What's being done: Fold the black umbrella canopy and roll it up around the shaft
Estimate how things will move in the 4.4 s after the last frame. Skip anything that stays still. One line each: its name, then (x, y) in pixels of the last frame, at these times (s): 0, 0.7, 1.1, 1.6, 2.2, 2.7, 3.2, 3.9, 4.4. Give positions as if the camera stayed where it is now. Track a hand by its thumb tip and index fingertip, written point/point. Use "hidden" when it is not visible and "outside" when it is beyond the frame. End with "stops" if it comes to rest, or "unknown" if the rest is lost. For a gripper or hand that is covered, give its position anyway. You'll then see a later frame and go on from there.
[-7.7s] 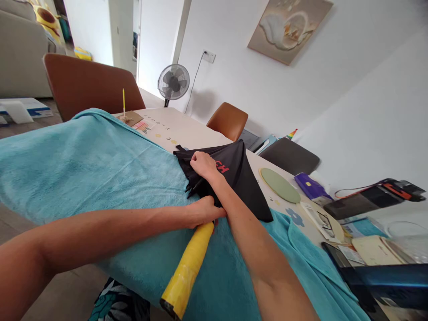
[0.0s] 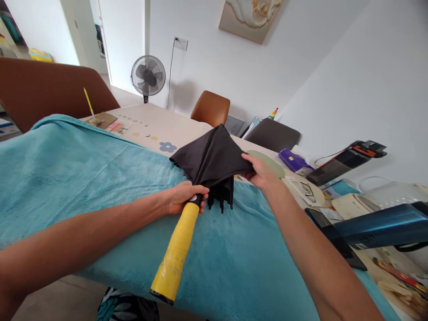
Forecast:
black umbrella with yellow handle: (204, 175) (199, 174) (197, 162) (197, 163) (197, 164) (195, 165) (197, 165) (198, 165) (196, 168)
left hand: (212, 190)/(206, 195) (207, 184)/(203, 189) (197, 166)/(199, 170) (195, 168)/(200, 174) (196, 170)/(200, 177) (196, 170)/(198, 176) (196, 171)/(198, 177) (196, 171)/(199, 178) (199, 172)/(207, 183)
right hand: (240, 155)/(240, 155) (176, 150)/(178, 151) (228, 143)/(226, 140) (221, 178)/(211, 181) (220, 183)/(218, 183) (227, 155)/(224, 149) (234, 164)/(233, 157) (251, 130)/(240, 132) (222, 135)/(215, 136)

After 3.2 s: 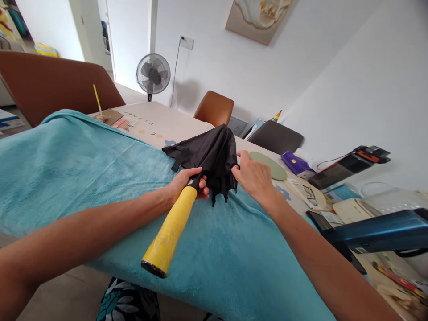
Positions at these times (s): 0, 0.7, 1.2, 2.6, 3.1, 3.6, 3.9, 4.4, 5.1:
black umbrella with yellow handle: (203, 164) (204, 164) (202, 167) (205, 166) (229, 184) (258, 212) (252, 206) (247, 208) (243, 201)
left hand: (202, 170)/(205, 176) (203, 170)/(205, 177) (205, 171)/(213, 182) (209, 176)/(202, 180) (246, 199)/(238, 211) (261, 227)/(257, 242) (269, 244)/(262, 251) (255, 241)/(243, 241) (246, 233)/(246, 235)
right hand: (240, 165)/(238, 158) (258, 131)/(247, 133) (229, 135)/(222, 136) (234, 167)/(232, 169) (249, 167)/(234, 174) unknown

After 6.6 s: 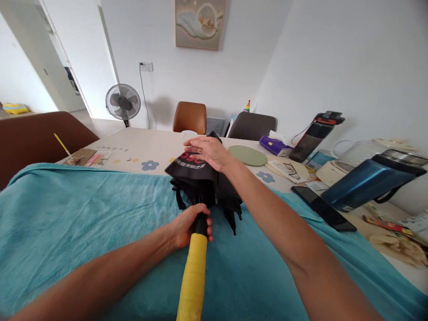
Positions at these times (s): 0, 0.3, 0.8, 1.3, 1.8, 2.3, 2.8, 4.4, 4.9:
black umbrella with yellow handle: (203, 189) (203, 190) (208, 194) (208, 192) (209, 193) (203, 181) (208, 190) (200, 185) (194, 186)
left hand: (210, 212)/(208, 217) (209, 208)/(209, 212) (208, 205)/(215, 214) (211, 207)/(215, 215) (218, 212)/(215, 224) (200, 195)/(201, 198) (208, 205)/(211, 211) (203, 198)/(203, 201) (205, 198)/(198, 211)
right hand: (194, 140)/(191, 142) (221, 163)/(212, 160) (214, 195)/(207, 193) (213, 196)/(204, 192) (210, 198)/(201, 195) (241, 178)/(237, 175) (245, 181)/(243, 188) (230, 168)/(230, 173) (202, 165)/(195, 170)

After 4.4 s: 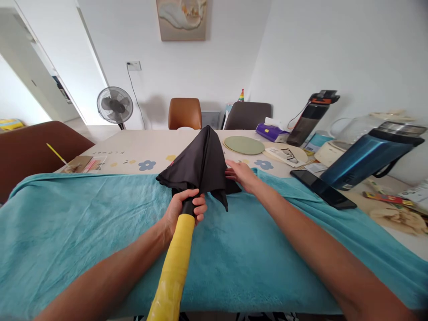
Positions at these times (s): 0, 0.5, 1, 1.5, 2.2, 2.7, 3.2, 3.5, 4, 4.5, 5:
left hand: (199, 191)/(199, 194) (200, 191)/(194, 204) (208, 200)/(210, 206) (203, 202)/(204, 203) (202, 201)/(204, 202) (195, 195)/(201, 193) (203, 197)/(201, 200) (206, 200)/(203, 202) (205, 197)/(205, 202) (208, 198)/(206, 202) (193, 189)/(195, 188)
right hand: (225, 159)/(226, 164) (197, 159)/(191, 165) (198, 168)/(196, 166) (195, 167)/(196, 169) (212, 157)/(216, 162) (211, 158)/(207, 162) (227, 155)/(227, 156) (208, 133)/(207, 133) (185, 143)/(184, 143) (184, 143)/(183, 143) (211, 149)/(212, 152)

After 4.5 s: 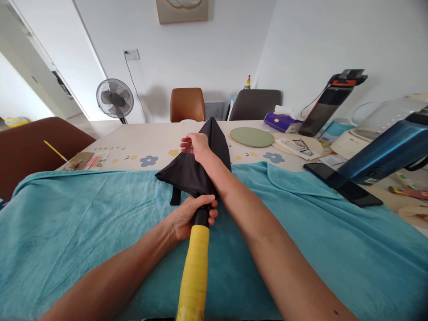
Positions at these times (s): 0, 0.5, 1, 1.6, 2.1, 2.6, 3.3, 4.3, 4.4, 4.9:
black umbrella with yellow handle: (201, 182) (195, 175) (191, 176) (201, 181) (199, 179) (201, 178) (199, 179) (201, 179) (201, 180) (196, 177)
left hand: (214, 197)/(212, 201) (198, 188)/(200, 187) (197, 187)/(193, 188) (209, 191)/(215, 196) (207, 194)/(206, 195) (207, 195)/(206, 196) (208, 197)/(207, 197) (213, 195)/(210, 199) (212, 198)/(209, 200) (202, 193)/(204, 190)
right hand: (186, 137)/(186, 137) (216, 142)/(217, 146) (201, 152)/(190, 164) (201, 163)/(203, 164) (216, 150)/(221, 157) unknown

